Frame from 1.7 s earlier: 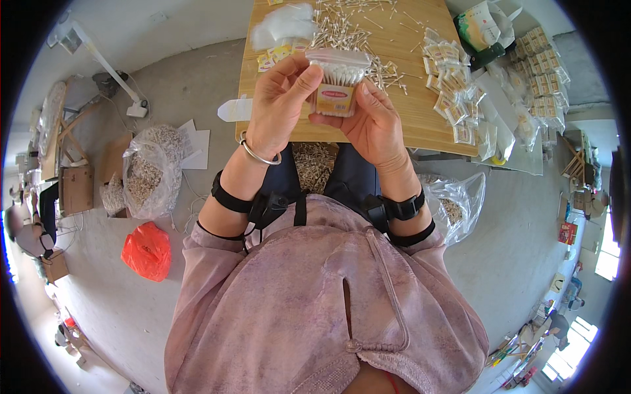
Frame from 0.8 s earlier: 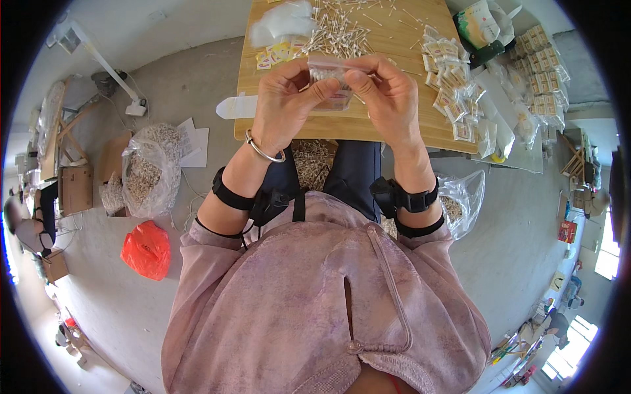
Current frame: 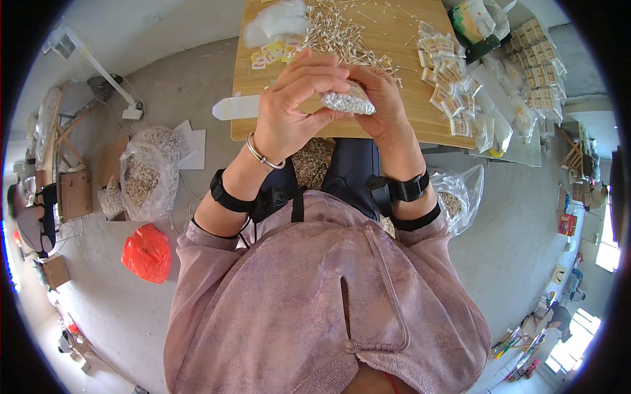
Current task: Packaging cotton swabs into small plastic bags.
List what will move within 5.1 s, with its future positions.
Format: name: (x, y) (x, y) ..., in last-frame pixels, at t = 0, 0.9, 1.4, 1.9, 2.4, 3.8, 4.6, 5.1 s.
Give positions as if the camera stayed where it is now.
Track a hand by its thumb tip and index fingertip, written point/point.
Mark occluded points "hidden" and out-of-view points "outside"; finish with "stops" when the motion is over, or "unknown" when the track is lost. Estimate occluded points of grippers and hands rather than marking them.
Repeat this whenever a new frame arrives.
left hand: (342, 111)/(348, 89) (358, 122)/(355, 103) (354, 120)/(345, 88) (353, 122)/(348, 87) (354, 130)/(356, 100) (344, 112)/(336, 91) (345, 118)/(345, 98) (352, 125)/(355, 102)
right hand: (349, 66)/(338, 69) (339, 70)/(324, 78) (343, 75)/(332, 79) (347, 74)/(336, 77) (347, 74)/(336, 80) (345, 72)/(338, 77) (348, 71)/(340, 78) (346, 67)/(336, 75)

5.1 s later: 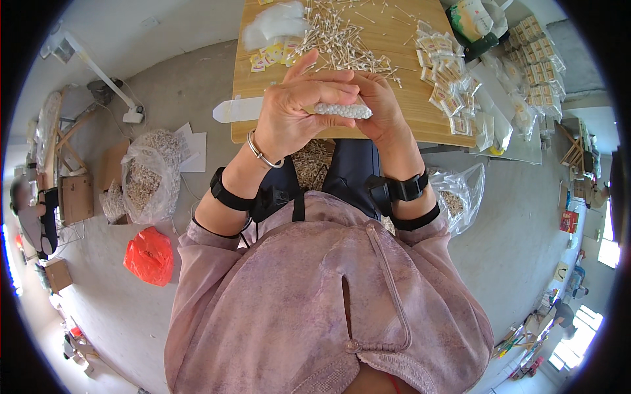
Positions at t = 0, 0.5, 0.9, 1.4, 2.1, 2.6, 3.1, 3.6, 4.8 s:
small clear zip bag of cotton swabs with yellow label: (342, 106) (340, 108) (341, 112) (349, 101) (343, 88) (323, 102) (312, 118) stops
left hand: (350, 128)/(353, 105) (357, 129)/(355, 108) (360, 127)/(358, 110) (348, 116)/(350, 93) (330, 107)/(317, 63) (320, 105)/(316, 88) (315, 124)/(314, 112) (311, 128)/(311, 122) (312, 124)/(309, 123)
right hand: (344, 70)/(334, 77) (341, 75)/(328, 79) (340, 78)/(328, 82) (347, 70)/(339, 77) (357, 63)/(355, 72) (327, 94)/(329, 89) (322, 123)/(321, 112) (321, 128)/(321, 119) (317, 127)/(316, 123)

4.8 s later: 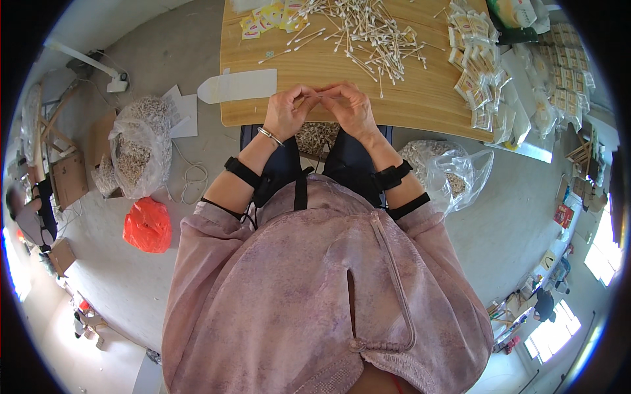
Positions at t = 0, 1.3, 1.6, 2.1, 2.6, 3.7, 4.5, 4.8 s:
left hand: (318, 100)/(314, 97) (325, 97)/(322, 91) (326, 99)/(324, 92) (318, 93)/(320, 94) (322, 94)/(321, 95) (319, 92)/(320, 88) (320, 89)/(319, 88) (324, 92)/(324, 84)
right hand: (324, 102)/(323, 97) (330, 98)/(324, 93) (332, 98)/(328, 93) (332, 99)/(328, 95) (333, 98)/(329, 94) (328, 94)/(325, 90) (339, 93)/(332, 88) (337, 89)/(333, 86)

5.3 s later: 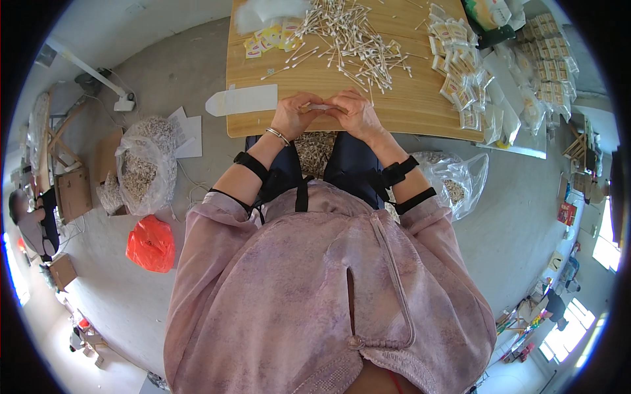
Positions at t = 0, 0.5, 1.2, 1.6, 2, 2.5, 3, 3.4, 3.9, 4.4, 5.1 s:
right hand: (327, 113)/(327, 103) (327, 112)/(326, 102) (326, 113)/(324, 105) (326, 113)/(325, 106) (325, 113)/(327, 106) (331, 110)/(326, 101) (331, 111)/(328, 103) (329, 109)/(327, 102) (328, 110)/(331, 91) (332, 107)/(327, 96) (332, 112)/(331, 103)

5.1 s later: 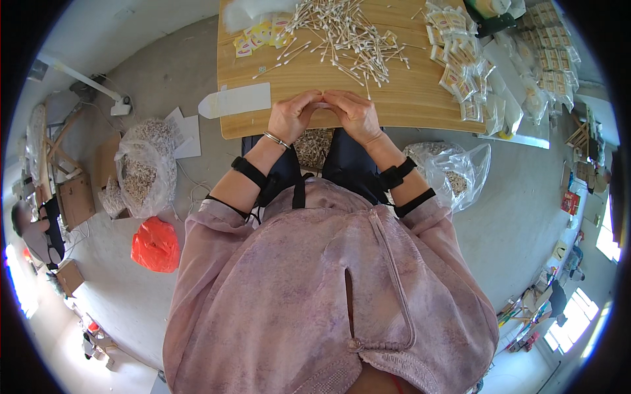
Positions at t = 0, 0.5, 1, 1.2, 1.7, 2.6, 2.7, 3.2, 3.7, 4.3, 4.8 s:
small clear zip bag of cotton swabs with yellow label: (321, 103) (320, 99) (318, 99) (319, 99) (322, 96) (320, 95) (321, 96) (318, 92) (320, 87) (323, 82) (325, 81)
left hand: (317, 102)/(318, 94) (318, 97)/(318, 93) (312, 98)/(320, 95) (311, 97)/(321, 92) (317, 98)/(320, 92) (306, 101)/(317, 90) (307, 102)/(318, 91) (309, 107)/(317, 98) (305, 93)/(317, 83) (307, 89)/(319, 79) (311, 82)/(322, 77)
right hand: (328, 106)/(327, 98) (322, 99)/(324, 97) (325, 98)/(323, 97) (327, 98)/(325, 96) (325, 95)/(326, 93) (333, 100)/(325, 88) (334, 102)/(326, 90) (331, 109)/(324, 97) (331, 93)/(325, 80) (333, 87)/(326, 76) (332, 76)/(329, 73)

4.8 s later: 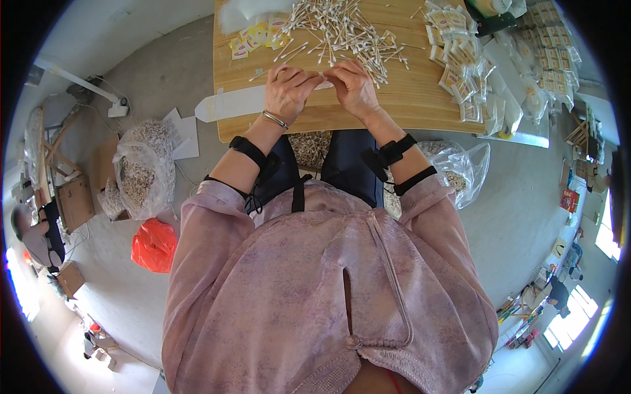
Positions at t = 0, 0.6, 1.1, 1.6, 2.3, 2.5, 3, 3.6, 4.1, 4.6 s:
small clear zip bag of cotton swabs with yellow label: (323, 84) (326, 97) (325, 94) (325, 94) (330, 94) (329, 93) (338, 92) (335, 92) (327, 94) (328, 92)
left hand: (309, 85)/(321, 79) (313, 104)/(323, 94) (310, 99)/(321, 90) (313, 97)/(322, 89) (315, 101)/(325, 92) (314, 100)/(325, 91) (319, 98)/(329, 89) (320, 97)/(330, 89) (312, 96)/(321, 90) (315, 97)/(321, 92)
right hand: (331, 78)/(328, 76) (337, 105)/(329, 92) (339, 104)/(329, 89) (341, 103)/(332, 88) (344, 105)/(334, 90) (343, 106)/(334, 90) (348, 99)/(343, 86) (344, 99)/(339, 86) stops

